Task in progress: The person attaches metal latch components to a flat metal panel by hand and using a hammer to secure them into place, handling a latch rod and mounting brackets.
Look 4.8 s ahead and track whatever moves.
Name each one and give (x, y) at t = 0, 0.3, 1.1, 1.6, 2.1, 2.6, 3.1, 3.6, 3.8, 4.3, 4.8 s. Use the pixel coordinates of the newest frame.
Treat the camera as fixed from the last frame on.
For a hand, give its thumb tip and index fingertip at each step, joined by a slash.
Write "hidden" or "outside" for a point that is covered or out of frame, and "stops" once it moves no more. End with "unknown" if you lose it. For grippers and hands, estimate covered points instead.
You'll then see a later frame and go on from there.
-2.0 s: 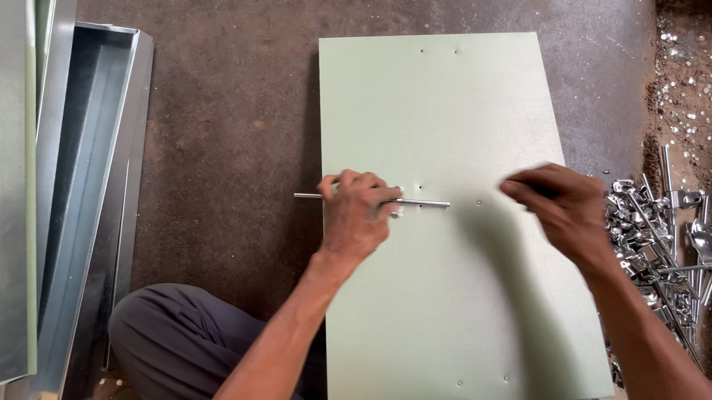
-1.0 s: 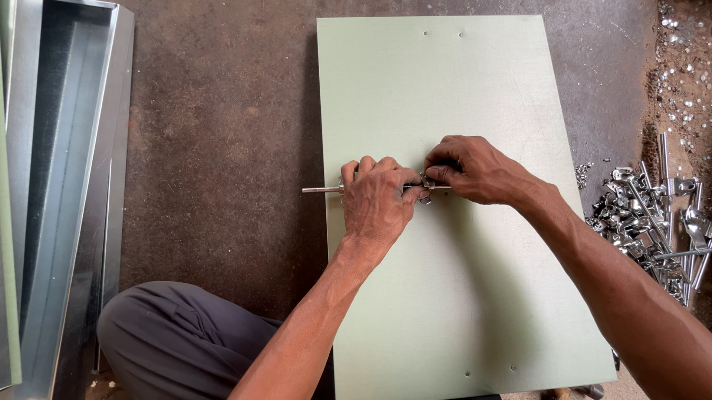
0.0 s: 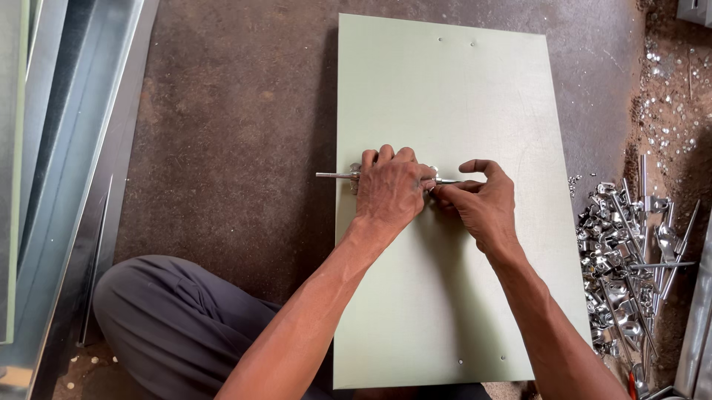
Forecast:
pale green metal panel with silver inside: (453, 200) (453, 200) (453, 200) (450, 202) outside (479, 148) (423, 160) (426, 125) (415, 98) (421, 117) (396, 157)
steel latch rod with hasp and brackets: (392, 178) (392, 177) (391, 174) (385, 175) (616, 222) (482, 267) (443, 286) (427, 244) (414, 215) (417, 242) (418, 292)
rectangular iron block: hidden hidden hidden hidden (462, 351) (463, 304) (463, 282) (463, 270) (431, 224) hidden hidden
left hand: (429, 184)/(431, 177) (429, 184)/(430, 176) (430, 181)/(430, 171) (366, 226)/(354, 193) outside (444, 267)/(477, 252) (393, 229)/(399, 232) (409, 179)/(415, 172) (371, 126)/(390, 124) (384, 157)/(401, 154) (384, 203)/(400, 200)
right hand: (442, 187)/(462, 167) (445, 186)/(463, 165) (439, 186)/(468, 163) (435, 186)/(429, 174) (693, 203)/(705, 157) (485, 205)/(462, 194) (473, 226)/(436, 211) (444, 250)/(467, 217) (410, 234)/(447, 211) (458, 230)/(465, 231) (420, 297)/(436, 281)

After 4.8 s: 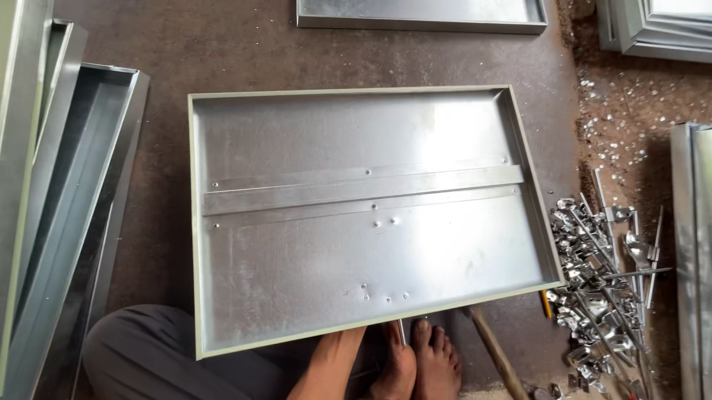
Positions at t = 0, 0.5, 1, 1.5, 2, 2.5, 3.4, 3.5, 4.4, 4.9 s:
pale green metal panel with silver inside: (367, 209) (389, 195) (386, 197) (389, 193) (393, 198) (431, 203) (442, 195) (441, 195) (436, 181) (436, 181)
steel latch rod with hasp and brackets: (402, 331) (411, 320) (409, 323) (411, 317) (415, 320) (451, 332) (454, 324) (453, 324) (437, 304) (437, 304)
wooden-handled ball-peen hammer: (495, 350) (457, 287) (460, 253) (474, 263) (489, 256) (558, 249) (552, 250) (550, 250) (474, 248) (538, 228)
left hand: (362, 250)/(376, 246) (359, 241)/(374, 237) (358, 239)/(374, 236) (359, 238)/(375, 237) (357, 257)/(375, 256) (356, 324)/(376, 320) (400, 262)/(416, 264) (403, 285)/(424, 286) (397, 283)/(447, 239) (399, 277)/(451, 237)
right hand: (414, 340)/(429, 322) (481, 332)/(466, 351) (467, 302)/(472, 333) (507, 338)/(493, 349) (496, 319)/(490, 347) (523, 315)/(543, 311) (524, 311)/(540, 302) (523, 309)/(541, 298) (486, 304)/(478, 317) (515, 298)/(503, 321)

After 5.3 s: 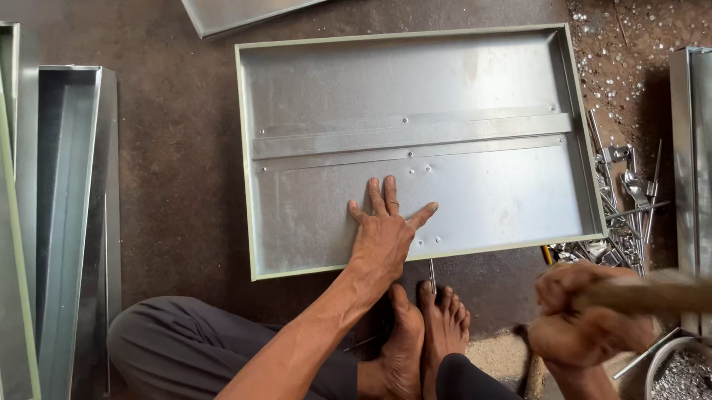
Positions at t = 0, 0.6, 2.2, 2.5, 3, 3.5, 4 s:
pale green metal panel with silver inside: (414, 147) (406, 145) outside outside outside stops
steel latch rod with hasp and brackets: (432, 274) (443, 258) hidden hidden hidden hidden hidden
wooden-handled ball-peen hammer: (645, 294) (495, 310) (451, 244) stops
silver metal panel with green inside: (11, 278) (11, 278) hidden hidden hidden outside outside
rectangular iron block: hidden hidden (383, 138) (383, 138) (383, 138) (383, 138) (402, 140)
left hand: (391, 258)/(437, 209) (398, 237)/(420, 206) (465, 183)/(467, 176) (476, 222)/(485, 212) (377, 195)/(382, 181) outside outside
right hand: (580, 308)/(548, 311) (418, 311)/(431, 270) outside outside outside unknown

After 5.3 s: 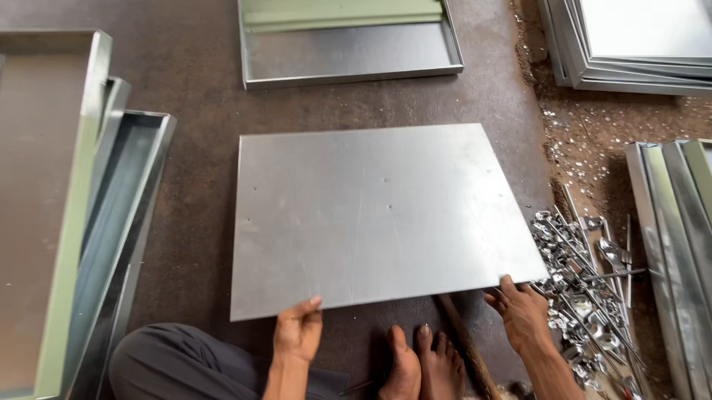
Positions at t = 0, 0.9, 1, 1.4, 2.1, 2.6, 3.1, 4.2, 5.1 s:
wooden-handled ball-peen hammer: (467, 344) (467, 344) (467, 344) (467, 344) (509, 383) (542, 399) (540, 374) stops
silver metal panel with green inside: (373, 217) (391, 189) stops
steel latch rod with hasp: hidden hidden hidden hidden hidden hidden hidden (621, 288) (476, 264)
small steel mounting bracket: hidden hidden hidden hidden hidden hidden hidden (426, 229) (448, 278)
small steel mounting bracket: hidden hidden hidden hidden hidden hidden hidden (404, 231) (418, 227)
left hand: (314, 296)/(300, 274) (332, 278)/(325, 279) (366, 286)/(360, 296) (551, 329)/(559, 311) (506, 305)/(517, 300) (520, 309)/(518, 306) (533, 321)/(524, 320) (386, 226)/(382, 218) (439, 245)/(432, 241)
right hand: (510, 273)/(504, 278) (562, 307)/(574, 300) (566, 315)/(580, 307) (581, 314)/(582, 321) outside outside (573, 305)/(583, 292) (644, 313)/(661, 341) (499, 283)/(486, 289)

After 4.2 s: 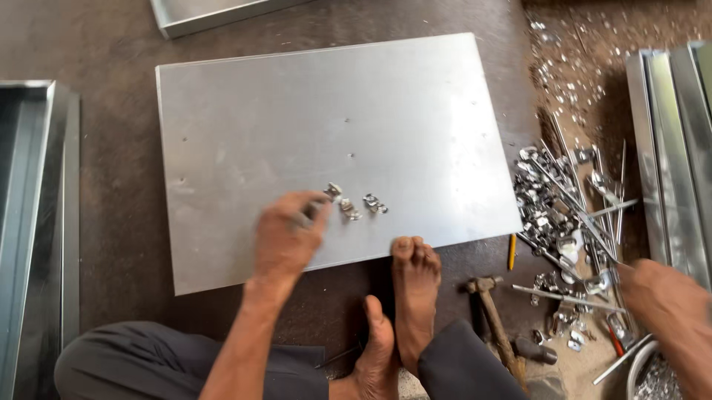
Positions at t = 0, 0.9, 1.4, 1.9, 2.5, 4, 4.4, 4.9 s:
steel latch rod with hasp: (595, 239) (437, 236) (371, 301) (397, 236) (370, 218) (351, 240) stops
small steel mounting bracket: (375, 204) (406, 255) (369, 317) (380, 253) (348, 225) (359, 255) stops
small steel mounting bracket: (349, 209) (366, 203) (373, 213) (402, 225) (378, 208) (355, 225) (345, 184) (344, 186)
small steel latch staple: (333, 192) (330, 190) (330, 190) (326, 192) (367, 251) (383, 239) (382, 242) (389, 241)
left hand: (328, 206)/(324, 196) (389, 222)/(384, 216) (364, 199)/(364, 197) (348, 199)/(334, 198) (360, 257)/(362, 245) (353, 218)/(334, 207) (344, 182)/(325, 169) (356, 239)/(334, 168)
right hand: (617, 265)/(631, 290) (460, 255)/(447, 261) (396, 300)/(413, 320) (419, 257)/(401, 256) (383, 245)/(367, 238) (384, 251)/(366, 228) (384, 251)/(366, 230) (517, 260)/(538, 260)

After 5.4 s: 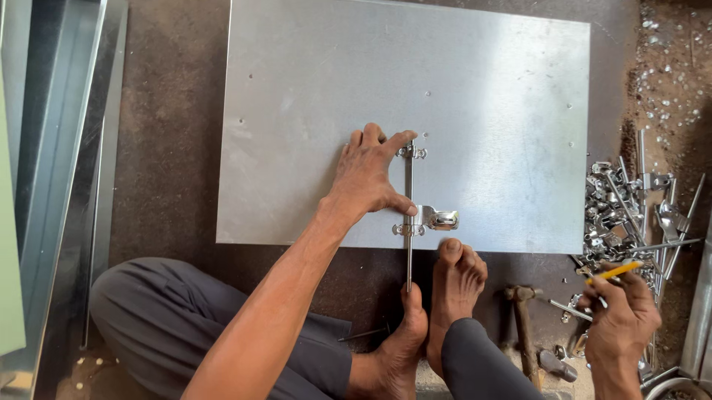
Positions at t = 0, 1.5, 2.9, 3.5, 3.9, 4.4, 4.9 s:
yellow pencil: (613, 272) (414, 236) (437, 150) (409, 151) (477, 167) (457, 216) (472, 233)
left hand: (413, 220)/(413, 137) (412, 218)/(411, 139) (410, 217)/(412, 140) (410, 214)/(412, 140) (410, 220)/(410, 141) (403, 194)/(400, 174) (443, 230)/(445, 208)
right hand: (593, 276)/(594, 264) (409, 245)/(411, 226) (433, 153)/(431, 145) (411, 158)/(410, 142) (462, 172)/(462, 170) (466, 227)/(453, 228) (467, 237)/(471, 224)

